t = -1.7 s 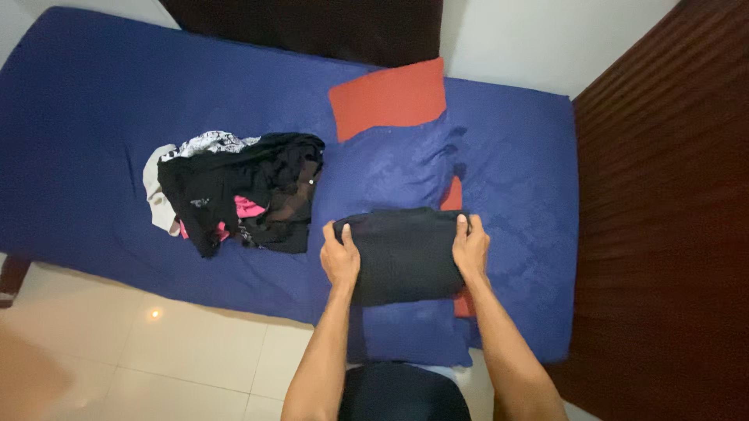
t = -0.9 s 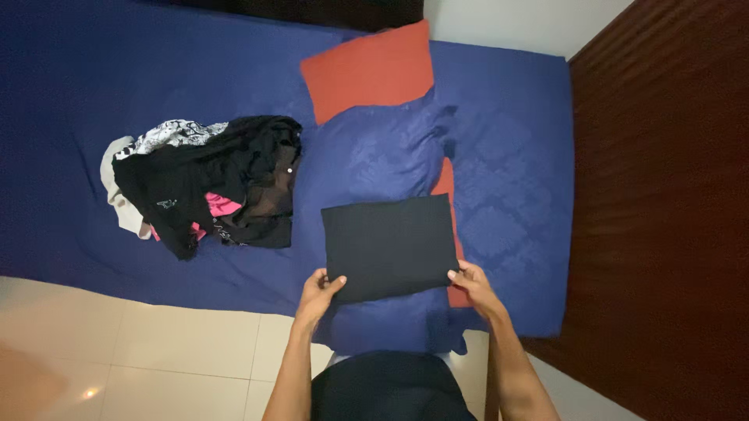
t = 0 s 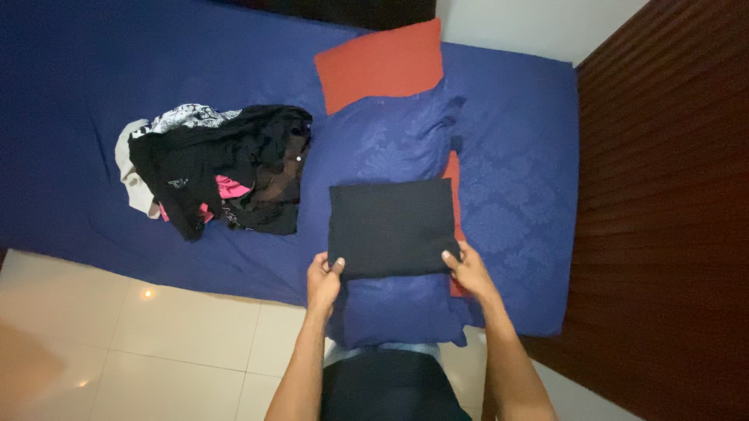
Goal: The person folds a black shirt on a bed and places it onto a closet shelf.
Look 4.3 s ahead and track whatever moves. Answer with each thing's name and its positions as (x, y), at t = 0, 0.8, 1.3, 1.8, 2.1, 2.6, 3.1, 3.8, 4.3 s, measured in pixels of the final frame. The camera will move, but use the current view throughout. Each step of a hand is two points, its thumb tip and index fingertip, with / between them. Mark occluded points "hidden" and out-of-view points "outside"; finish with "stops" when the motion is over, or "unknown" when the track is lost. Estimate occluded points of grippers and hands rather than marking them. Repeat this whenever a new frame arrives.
left hand: (342, 259)/(338, 253) (345, 255)/(340, 259) (350, 240)/(350, 236) (355, 230)/(342, 212) (392, 233)/(388, 211) (364, 225)/(341, 202) (372, 213)/(365, 190) (389, 252)/(381, 228) (373, 285)/(367, 253)
right hand: (442, 254)/(442, 249) (447, 249)/(447, 254) (442, 239)/(441, 245) (442, 229)/(460, 208) (402, 230)/(402, 206) (421, 217)/(429, 193) (407, 207)/(408, 185) (397, 246)/(399, 221) (418, 278)/(422, 247)

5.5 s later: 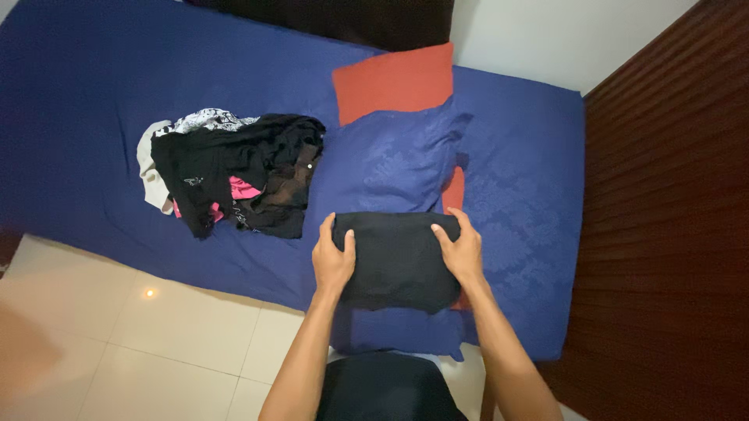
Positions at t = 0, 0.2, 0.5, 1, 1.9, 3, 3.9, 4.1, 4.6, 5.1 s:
folded black shirt: (398, 260) (395, 255) (397, 254) (393, 254) (394, 250) (393, 255) (392, 250) (392, 251) (390, 264) (362, 292)
left hand: (350, 232)/(330, 214) (347, 226)/(328, 208) (348, 226)/(330, 209) (387, 237)/(384, 214) (391, 256)/(379, 230) (382, 307)/(381, 269) (368, 290)/(374, 262) (365, 293)/(369, 265) (359, 302)/(358, 280) (337, 339)/(330, 314)
right hand: (435, 226)/(451, 208) (436, 215)/(446, 199) (434, 215)/(445, 205) (402, 237)/(401, 214) (401, 254)/(412, 228) (405, 301)/(407, 264) (423, 293)/(410, 258) (425, 294)/(413, 259) (435, 291)/(422, 263) (411, 301)/(393, 278)

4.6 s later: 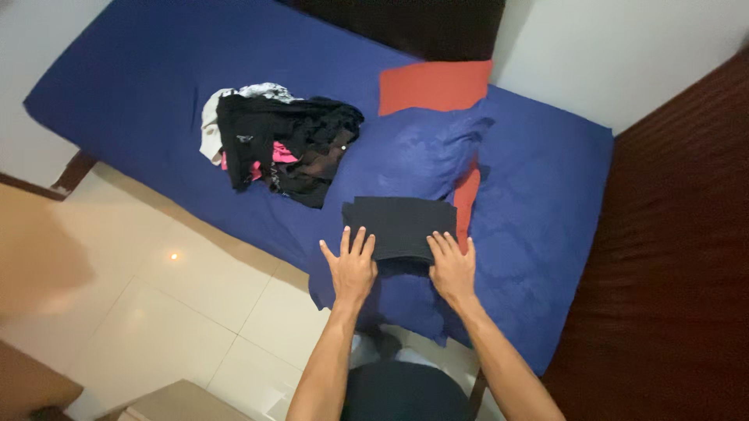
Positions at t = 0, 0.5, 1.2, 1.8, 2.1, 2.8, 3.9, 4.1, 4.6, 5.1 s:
folded black shirt: (401, 229) (372, 242) (203, 268) (109, 232) (100, 187) (87, 113) (38, 20) (36, 13) outside outside
left hand: (367, 256)/(371, 235) (341, 279)/(340, 254) (178, 299)/(169, 279) (82, 260)/(69, 242) (70, 212)/(62, 199) (50, 132)/(43, 115) (7, 35)/outside (6, 27)/outside outside outside
right hand: (437, 265)/(431, 236) (414, 263)/(402, 237) (255, 263)/(231, 238) (165, 227)/(141, 203) (147, 183)/(130, 162) (136, 110)/(120, 94) (78, 21)/(68, 2) (79, 17)/outside outside outside

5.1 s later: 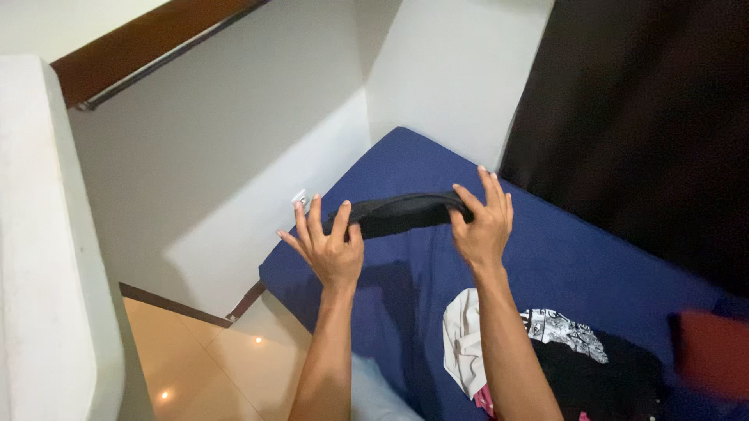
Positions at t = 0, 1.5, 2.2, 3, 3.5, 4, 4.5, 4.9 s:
folded black shirt: (401, 213) outside outside outside outside outside outside outside
left hand: (352, 224)/(351, 208) outside outside outside outside outside outside outside
right hand: (452, 212)/(453, 191) outside outside outside outside outside outside outside

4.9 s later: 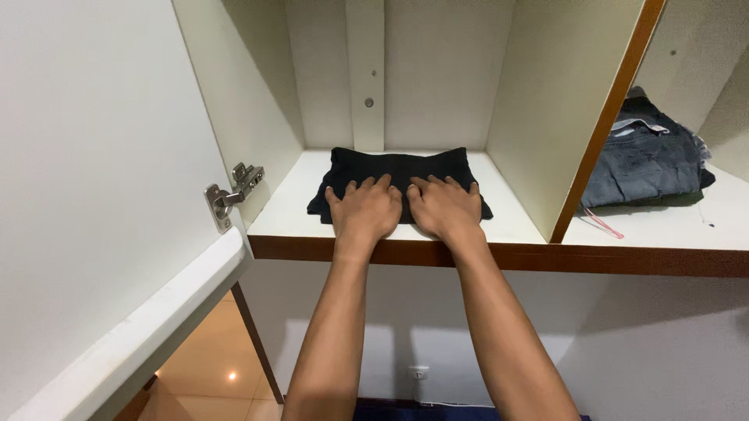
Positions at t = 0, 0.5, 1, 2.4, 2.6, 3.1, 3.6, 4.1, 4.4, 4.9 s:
left hand: (390, 191)/(383, 179) (383, 211)/(376, 194) (381, 217)/(375, 194) (381, 246)/(378, 212) (381, 247)/(377, 212) (379, 280)/(378, 232) (381, 346)/(386, 302) outside outside outside
right hand: (416, 189)/(416, 181) (423, 217)/(429, 195) (425, 217)/(429, 195) (437, 235)/(446, 217) (437, 233)/(447, 216) (443, 238)/(461, 215) (453, 371)/(478, 332) outside outside outside

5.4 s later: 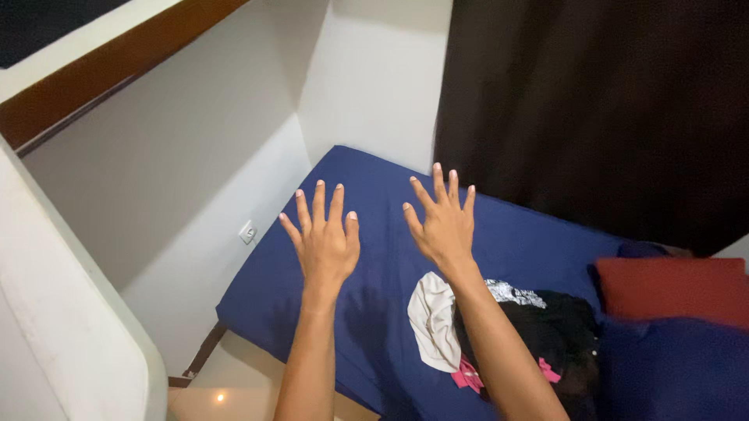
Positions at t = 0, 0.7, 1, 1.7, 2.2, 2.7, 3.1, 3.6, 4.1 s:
left hand: (351, 216)/(338, 187) (368, 230)/(353, 199) (369, 230)/(355, 200) (382, 255)/(371, 223) (418, 315)/(410, 283) (488, 393)/(474, 357) (518, 420)/(503, 385) (506, 391)/(500, 358) (481, 361)/(482, 333)
right hand: (406, 208)/(414, 178) (423, 226)/(434, 199) (426, 227)/(437, 199) (432, 254)/(444, 227) (473, 324)/(487, 299) (567, 401)/(579, 374) outside/(609, 398) (576, 416)/(594, 399) (534, 390)/(555, 379)

